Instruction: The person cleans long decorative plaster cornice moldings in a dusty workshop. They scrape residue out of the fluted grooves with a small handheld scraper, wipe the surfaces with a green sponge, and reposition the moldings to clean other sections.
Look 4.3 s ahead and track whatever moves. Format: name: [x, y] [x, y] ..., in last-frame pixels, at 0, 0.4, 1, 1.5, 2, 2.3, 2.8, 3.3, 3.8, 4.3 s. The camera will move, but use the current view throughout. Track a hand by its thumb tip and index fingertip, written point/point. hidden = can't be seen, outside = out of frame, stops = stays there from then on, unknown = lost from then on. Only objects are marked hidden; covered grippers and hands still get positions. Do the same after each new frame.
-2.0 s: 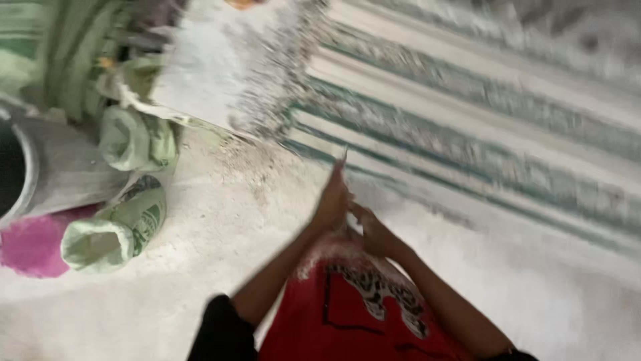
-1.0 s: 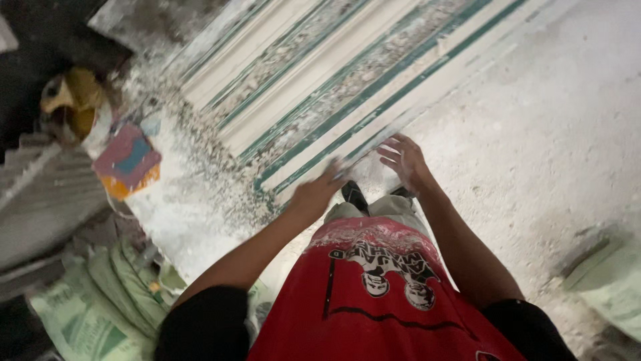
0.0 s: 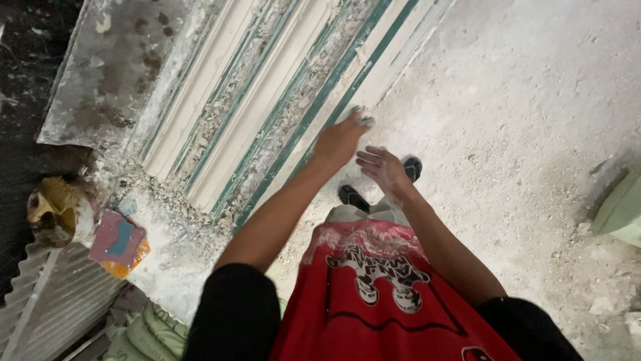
small metal scraper with purple handle: [363, 120] [358, 111] [371, 102] [351, 114] [353, 113] [396, 59] [401, 53] outside outside outside
left hand: [358, 133]/[372, 124] [348, 127]/[368, 110] [365, 123]/[378, 111] [347, 129]/[363, 116] [350, 127]/[358, 105] [387, 77]/[406, 64] [396, 67]/[411, 57] outside outside outside
right hand: [383, 147]/[368, 147] [377, 149]/[368, 152] [401, 140]/[392, 136] [396, 125]/[385, 123] [441, 124]/[431, 119] [434, 102]/[423, 98] [401, 84]/[393, 82] [403, 70]/[396, 72] [416, 51]/[410, 57] [462, 15]/[452, 18]

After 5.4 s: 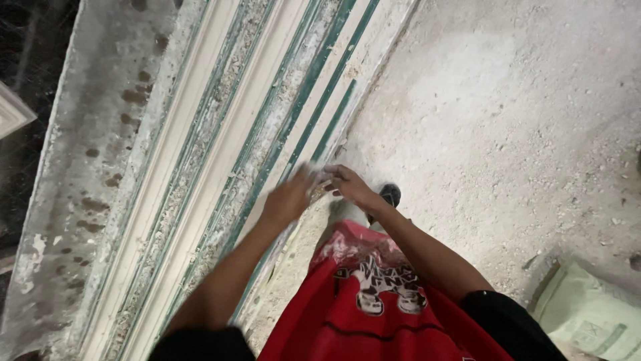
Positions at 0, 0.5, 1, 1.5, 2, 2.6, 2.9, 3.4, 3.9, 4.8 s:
small metal scraper with purple handle: [314, 175] [349, 90] [377, 46] [364, 88] [362, 88] [360, 76] [381, 43] [397, 5] [396, 11] outside
left hand: [312, 189]/[320, 169] [352, 97]/[363, 89] [377, 57]/[390, 47] [361, 105]/[372, 95] [357, 105]/[369, 92] [357, 93]/[369, 79] [372, 67]/[389, 45] [398, 11]/outside [395, 18]/[404, 9] outside
right hand: [329, 177]/[321, 169] [320, 186]/[312, 175] [336, 156]/[329, 151] [360, 136]/[352, 129] [373, 110]/[366, 103] [398, 63]/[384, 66] [408, 46]/[394, 35] [408, 58]/[390, 41] [423, 30]/[413, 22] outside

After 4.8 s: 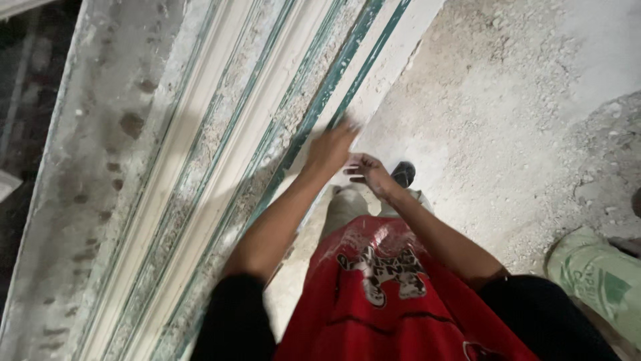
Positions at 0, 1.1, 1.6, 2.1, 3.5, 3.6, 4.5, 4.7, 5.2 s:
small metal scraper with purple handle: [351, 126] [343, 147] [382, 89] [406, 39] [436, 3] outside [417, 57] [380, 130] [408, 79]
left hand: [345, 142]/[364, 121] [336, 158]/[350, 151] [372, 108]/[395, 89] [413, 42]/[407, 42] [440, 12]/[438, 11] outside [424, 72]/[428, 63] [386, 139]/[384, 129] [418, 78]/[415, 74]
right hand: [352, 168]/[343, 156] [383, 144]/[378, 146] [370, 135]/[363, 132] [369, 128]/[361, 126] [369, 135]/[363, 125] [370, 136]/[361, 125] [418, 125]/[412, 111] [433, 116]/[426, 111] [441, 113]/[435, 111]

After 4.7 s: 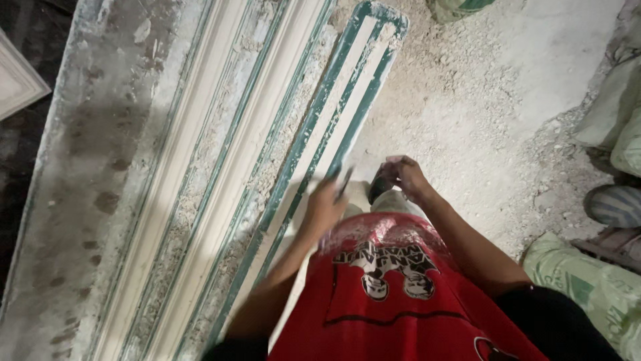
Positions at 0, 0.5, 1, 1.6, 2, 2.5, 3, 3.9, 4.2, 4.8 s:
small metal scraper with purple handle: [343, 183] [362, 134] [416, 66] [394, 36] [405, 18] outside [342, 8] outside [325, 93] [323, 97]
left hand: [349, 191]/[346, 182] [370, 134]/[368, 130] [422, 59]/[415, 57] [395, 58]/[398, 55] [408, 43]/[406, 46] [428, 14]/[426, 19] [370, 3]/[369, 9] outside [338, 93]/[339, 67] [343, 93]/[336, 73]
right hand: [390, 161]/[384, 157] [397, 158]/[391, 156] [445, 144]/[439, 142] [397, 128]/[389, 127] [411, 129]/[404, 127] [436, 123]/[428, 121] [445, 122]/[436, 122] [445, 102]/[434, 102] outside [379, 4]/[390, 5]

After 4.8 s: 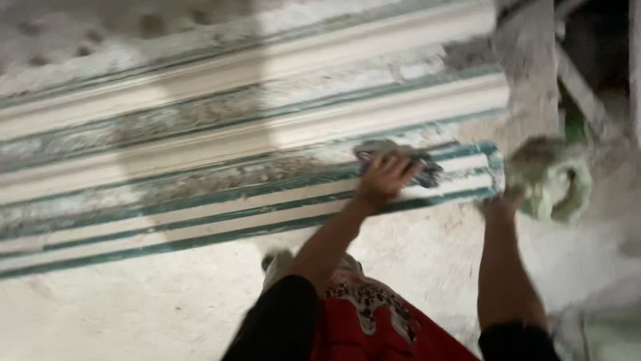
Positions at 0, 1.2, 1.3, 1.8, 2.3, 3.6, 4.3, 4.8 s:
small metal scraper with purple handle: [401, 163] outside outside outside outside outside stops
left hand: [412, 174]/[425, 159] outside outside outside outside outside outside outside
right hand: [498, 154]/[501, 161] outside outside/[1, 354] outside outside outside unknown

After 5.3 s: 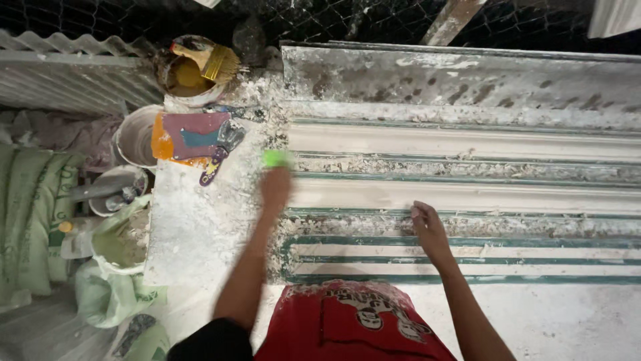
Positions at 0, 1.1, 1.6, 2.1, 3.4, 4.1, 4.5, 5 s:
bright green scrub brush: [275, 160] [279, 124] [283, 125] [284, 129] [300, 182] [267, 191] [222, 196] [352, 225]
left hand: [293, 177]/[290, 174] [309, 140]/[305, 132] [310, 123]/[307, 119] [317, 133]/[308, 126] [327, 176]/[309, 168] [263, 206]/[256, 191] [229, 220]/[219, 203] [348, 245]/[347, 228]
right hand: [412, 211]/[413, 201] [439, 179]/[448, 167] [435, 183]/[443, 172] [428, 184]/[439, 172] [513, 171]/[517, 158] [487, 174]/[495, 159] [424, 223]/[424, 207] [442, 262]/[452, 248]

